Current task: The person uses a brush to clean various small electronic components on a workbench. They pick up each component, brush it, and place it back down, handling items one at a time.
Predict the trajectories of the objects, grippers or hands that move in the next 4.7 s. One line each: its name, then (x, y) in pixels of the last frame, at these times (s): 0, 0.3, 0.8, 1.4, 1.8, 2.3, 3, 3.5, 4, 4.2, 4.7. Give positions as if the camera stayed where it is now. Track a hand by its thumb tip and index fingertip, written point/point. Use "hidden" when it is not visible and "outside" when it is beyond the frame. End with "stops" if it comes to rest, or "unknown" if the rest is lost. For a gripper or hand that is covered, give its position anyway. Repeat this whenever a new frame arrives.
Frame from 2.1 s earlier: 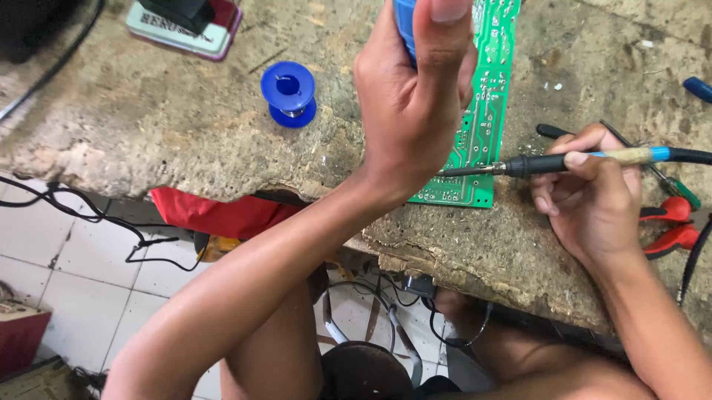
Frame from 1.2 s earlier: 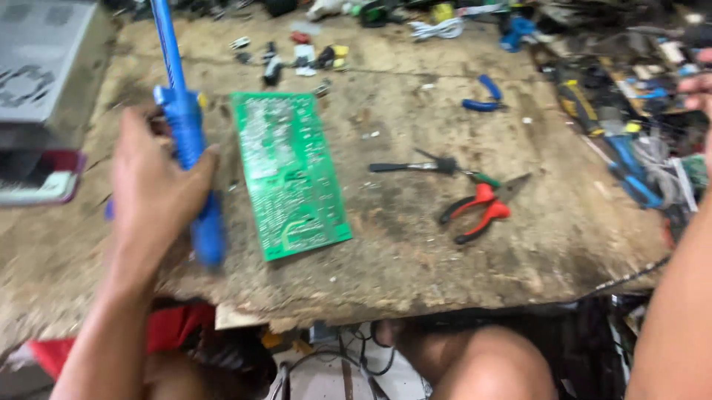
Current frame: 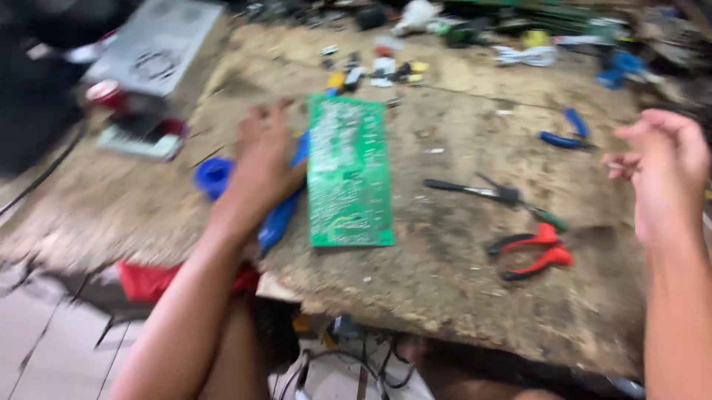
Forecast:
green circuit board: (349, 170) (341, 174) (352, 157) (390, 130) (378, 151) (375, 161) (367, 165) (369, 164) stops
left hand: (319, 156)/(295, 102) (306, 168)/(290, 103) (304, 155)/(294, 128) (410, 205)/(407, 188) (403, 207)/(405, 198) (400, 215)/(408, 216) (394, 225)/(395, 219) (389, 230)/(385, 224) (386, 232)/(378, 242) (385, 224)/(396, 231) (392, 226)/(393, 221)
right hand: (636, 131)/(645, 119) (346, 283)/(365, 235) (386, 207)/(396, 201) (437, 178)/(447, 179) (407, 209)/(427, 200) (400, 220)/(412, 216) (393, 225)/(404, 221) (394, 225)/(405, 223) (392, 226)/(403, 224) (394, 225)/(405, 225) (398, 223)/(411, 224)

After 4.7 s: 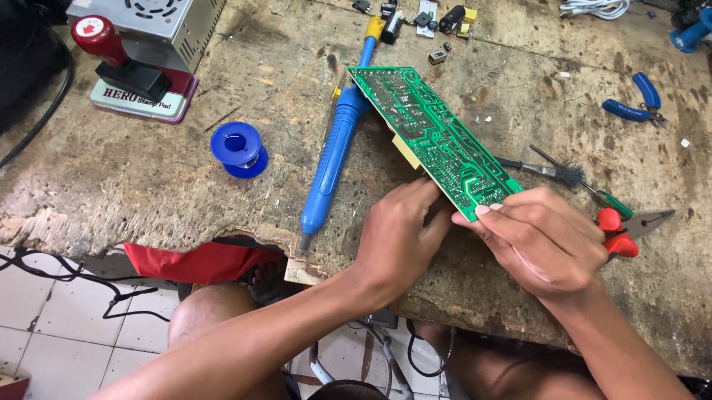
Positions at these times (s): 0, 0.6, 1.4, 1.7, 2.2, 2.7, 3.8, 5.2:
green circuit board: (434, 139) (432, 145) (437, 147) (438, 147) (460, 140) (438, 146) (442, 139) (469, 144)
tiny dark and yellow component: hidden hidden hidden hidden (434, 175) hidden hidden (449, 68)
left hand: (444, 211)/(445, 206) (445, 215)/(455, 203) (459, 218)/(448, 216) (445, 215)/(450, 208) (426, 189)/(414, 187) (444, 189)/(420, 186) (463, 191)/(432, 181) (420, 101)/(382, 86)
right hand: (460, 212)/(480, 215) (456, 215)/(475, 219) (461, 219)/(481, 222) (465, 216)/(483, 220) (501, 206)/(528, 204) (479, 225)/(496, 207) (501, 97)/(500, 110) (473, 217)/(525, 84)

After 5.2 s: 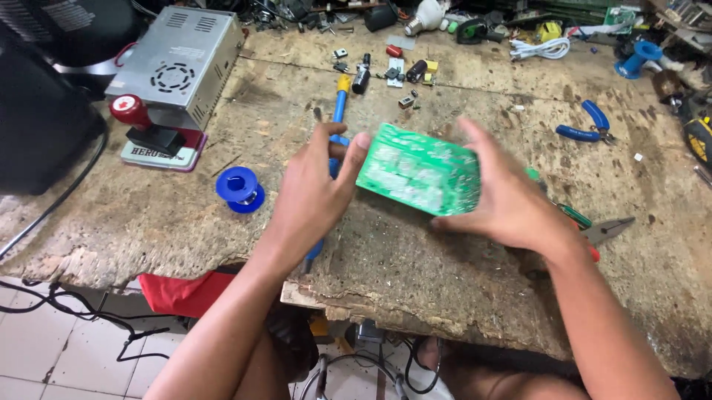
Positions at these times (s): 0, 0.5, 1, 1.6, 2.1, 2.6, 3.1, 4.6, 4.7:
green circuit board: (421, 170) (563, 162) (531, 118) stops
black-handled brush: (469, 188) (469, 188) (469, 188) (489, 178) (507, 169) (479, 182) (469, 168) (495, 158) (498, 156)
small metal slide switch: (406, 101) (406, 101) (406, 101) (406, 101) (416, 204) (421, 198) (412, 194) (412, 155) (410, 156)
left hand: (366, 140)/(348, 130) (307, 186)/(340, 154) (338, 179)/(331, 144) (388, 233)/(375, 184) (412, 215)/(403, 191) (420, 212)/(407, 186) (410, 207)/(399, 180) (393, 157)/(405, 153) (396, 161)/(398, 155)
right hand: (433, 231)/(462, 120) (536, 174)/(605, 109) (407, 113)/(398, 103) (430, 198)/(416, 166) (501, 171)/(513, 166) (467, 176)/(482, 177) (463, 161)/(479, 163) (487, 155)/(518, 153) (498, 154)/(526, 152)

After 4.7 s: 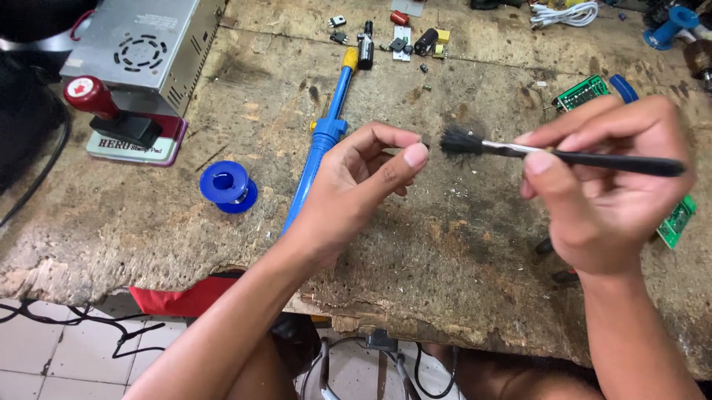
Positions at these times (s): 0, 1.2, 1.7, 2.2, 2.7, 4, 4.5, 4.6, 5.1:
black-handled brush: (562, 157) (565, 167) (557, 162) (561, 161) (569, 168) (575, 155) (562, 153) (555, 163) (568, 137)
small metal slide switch: (424, 144) (432, 184) (421, 189) (426, 190) (432, 178) (427, 159) (421, 153) (416, 149) (420, 160)
left hand: (419, 158)/(418, 148) (442, 209)/(431, 170) (439, 214)/(422, 129) (442, 217)/(431, 136) (438, 199)/(439, 162) (433, 178)/(432, 138) (429, 173)/(427, 133) (424, 173)/(420, 128) (432, 184)/(433, 139)
right hand: (547, 148)/(585, 146) (540, 170)/(582, 156) (534, 164)/(567, 157) (537, 163)/(576, 151) (555, 174)/(590, 159) (559, 163)/(602, 140) (550, 163)/(589, 148) (538, 169)/(574, 150) (568, 145)/(598, 138)

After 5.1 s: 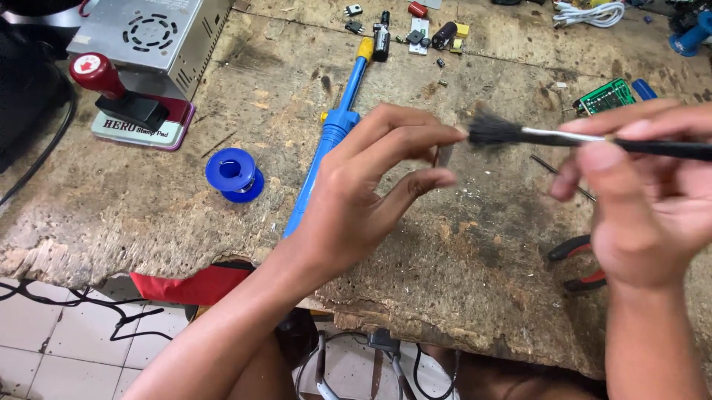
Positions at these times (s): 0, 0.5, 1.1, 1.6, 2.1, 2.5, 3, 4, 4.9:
black-handled brush: (595, 141) (578, 154) (558, 163) (585, 156) (578, 137) (597, 122) (563, 126) (474, 131) (598, 146)
small metal slide switch: (443, 156) (434, 161) (429, 171) (428, 169) (427, 172) (413, 180) (419, 196) stops
tiny dark and yellow component: (443, 83) (443, 83) (443, 83) (443, 83) (443, 83) (443, 83) (443, 83) (435, 133) (438, 164)
left hand: (454, 182)/(458, 134) (442, 186)/(446, 119) (438, 199)/(449, 123) (436, 194)/(446, 121) (432, 197)/(447, 127) (429, 200)/(422, 167) (441, 202)/(414, 197) (412, 171)/(412, 121) (438, 179)/(429, 161)
right hand: (599, 149)/(633, 143) (560, 151)/(599, 141) (538, 158)/(569, 152) (584, 162)/(615, 149) (557, 138)/(592, 129) (607, 103)/(596, 106) (563, 113)/(547, 106) (427, 139)/(431, 135) (625, 137)/(584, 146)

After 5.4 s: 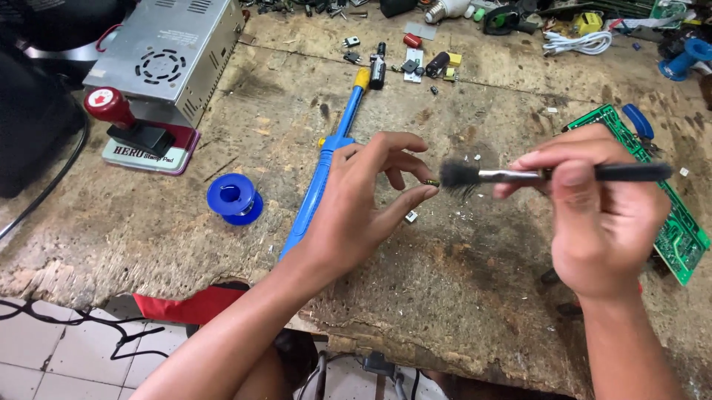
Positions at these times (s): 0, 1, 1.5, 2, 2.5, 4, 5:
black-handled brush: (554, 174) (544, 185) (543, 184) (541, 179) (537, 176) (489, 206) (477, 70)
small metal slide switch: (411, 216) (411, 216) (411, 216) (411, 216) (411, 216) (397, 194) (414, 194)
left hand: (435, 201)/(424, 149) (426, 198)/(426, 146) (432, 199)/(427, 146) (435, 202)/(427, 146) (426, 201)/(433, 155) (389, 202)/(386, 189) (405, 205)/(402, 179)
right hand: (564, 167)/(528, 170) (552, 183)/(516, 186) (546, 182)/(516, 180) (539, 176)/(515, 173) (534, 171)/(513, 167) (423, 218)/(423, 205) (445, 81)/(444, 74)

